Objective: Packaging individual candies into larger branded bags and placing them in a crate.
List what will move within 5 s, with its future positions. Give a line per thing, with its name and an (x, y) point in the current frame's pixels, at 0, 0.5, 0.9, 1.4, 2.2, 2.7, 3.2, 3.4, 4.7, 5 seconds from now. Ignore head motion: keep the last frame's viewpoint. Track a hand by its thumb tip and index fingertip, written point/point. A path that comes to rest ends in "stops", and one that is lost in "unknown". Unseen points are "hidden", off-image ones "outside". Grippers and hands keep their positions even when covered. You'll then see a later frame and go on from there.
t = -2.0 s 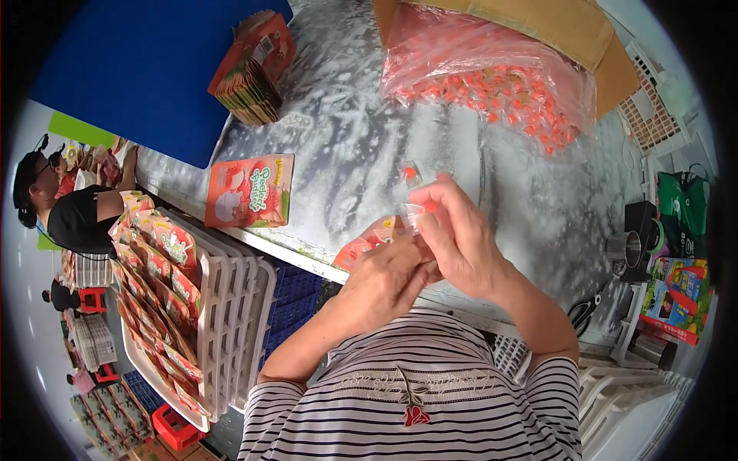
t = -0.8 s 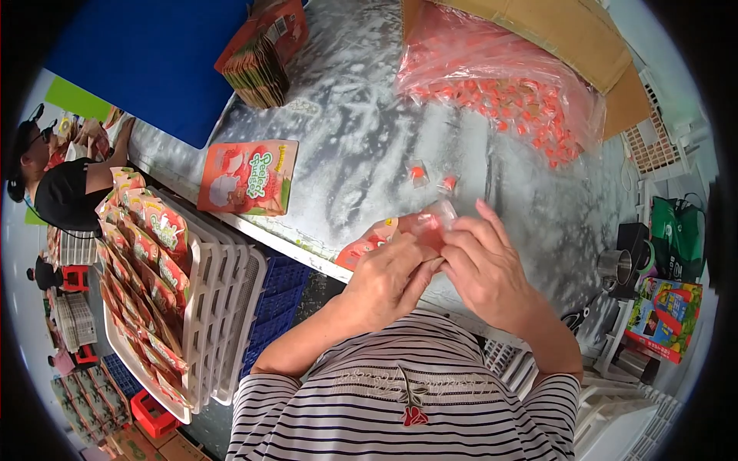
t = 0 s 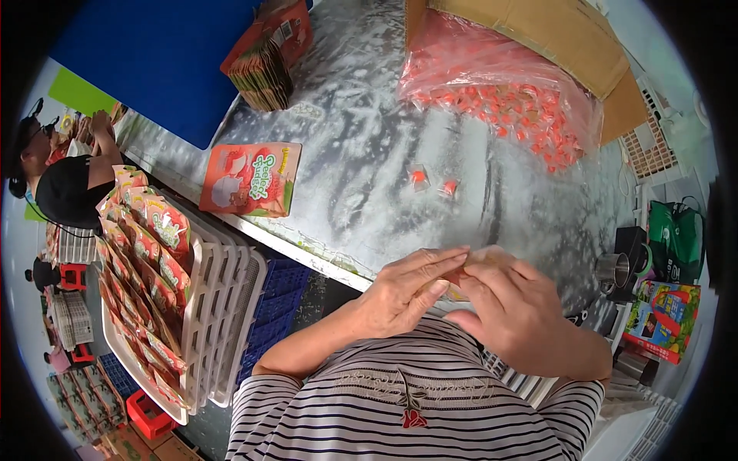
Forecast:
red Peeled Fudge pouch: (457, 280) (445, 286) (450, 285) (446, 277) (424, 268) (423, 266) (426, 266) (423, 266) (401, 282) (401, 277)
left hand: (445, 285)/(461, 256) (442, 271)/(458, 254) (449, 273)/(462, 251) (440, 261)/(456, 250) (388, 224)/(405, 232) (402, 239)/(406, 245) (409, 237)/(412, 235) (397, 233)/(404, 237) (395, 255)/(399, 245) (387, 245)/(391, 242)
right hand: (461, 318)/(461, 283) (472, 304)/(465, 281) (464, 310)/(475, 297) (455, 293)/(459, 278) (455, 237)/(448, 234) (449, 237)/(440, 234) (449, 239)/(441, 229) (456, 238)/(445, 230) (418, 253)/(412, 243) (422, 247)/(415, 239)

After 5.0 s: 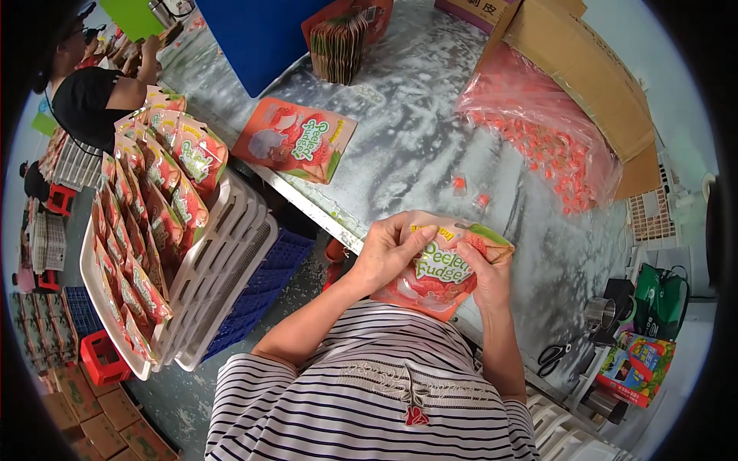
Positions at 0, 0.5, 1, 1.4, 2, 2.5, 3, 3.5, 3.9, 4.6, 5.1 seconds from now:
red Peeled Fudge pouch: (442, 264) (447, 255) (440, 260) (431, 265) (417, 222) (239, 210) (120, 327) (114, 310) (102, 294) stops
left hand: (431, 233)/(431, 233) (431, 222)/(431, 229) (430, 235)/(430, 236) (429, 239)/(434, 228) (385, 218)/(351, 183) (283, 234)/(220, 200) (141, 341)/(118, 335) (143, 307)/(119, 315) (157, 228)/(129, 211) (318, 169)/(311, 149) (309, 161)/(306, 151)
right hand: (461, 244)/(456, 234) (469, 236)/(462, 227) (467, 247)/(454, 240) (461, 245)/(447, 240) (466, 204)/(460, 194) (303, 250)/(289, 222) (283, 259)/(275, 250) (313, 247)/(305, 243) (375, 252)/(368, 246) (432, 271)/(424, 267) (433, 208)/(425, 199)

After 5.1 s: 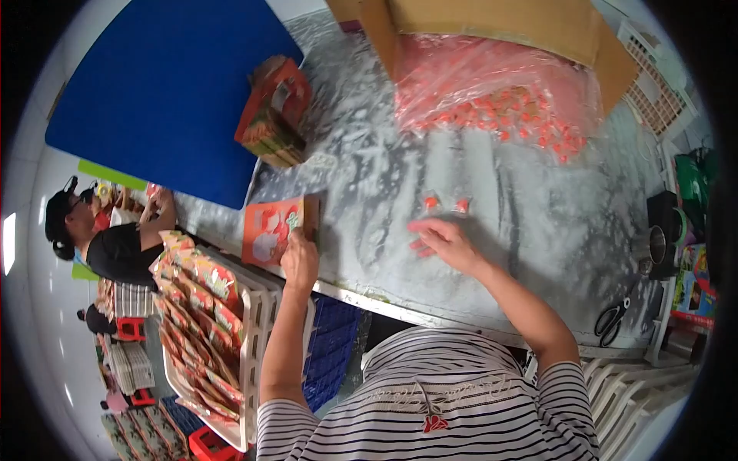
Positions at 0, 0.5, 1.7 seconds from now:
red Peeled Fudge pouch: (283, 228) (280, 227) (366, 294)
left hand: (306, 242)/(300, 234) (301, 237)/(296, 229) (359, 268)/(337, 259)
right hand: (420, 235)/(412, 228) (434, 222)/(427, 217) (414, 242)/(415, 239)

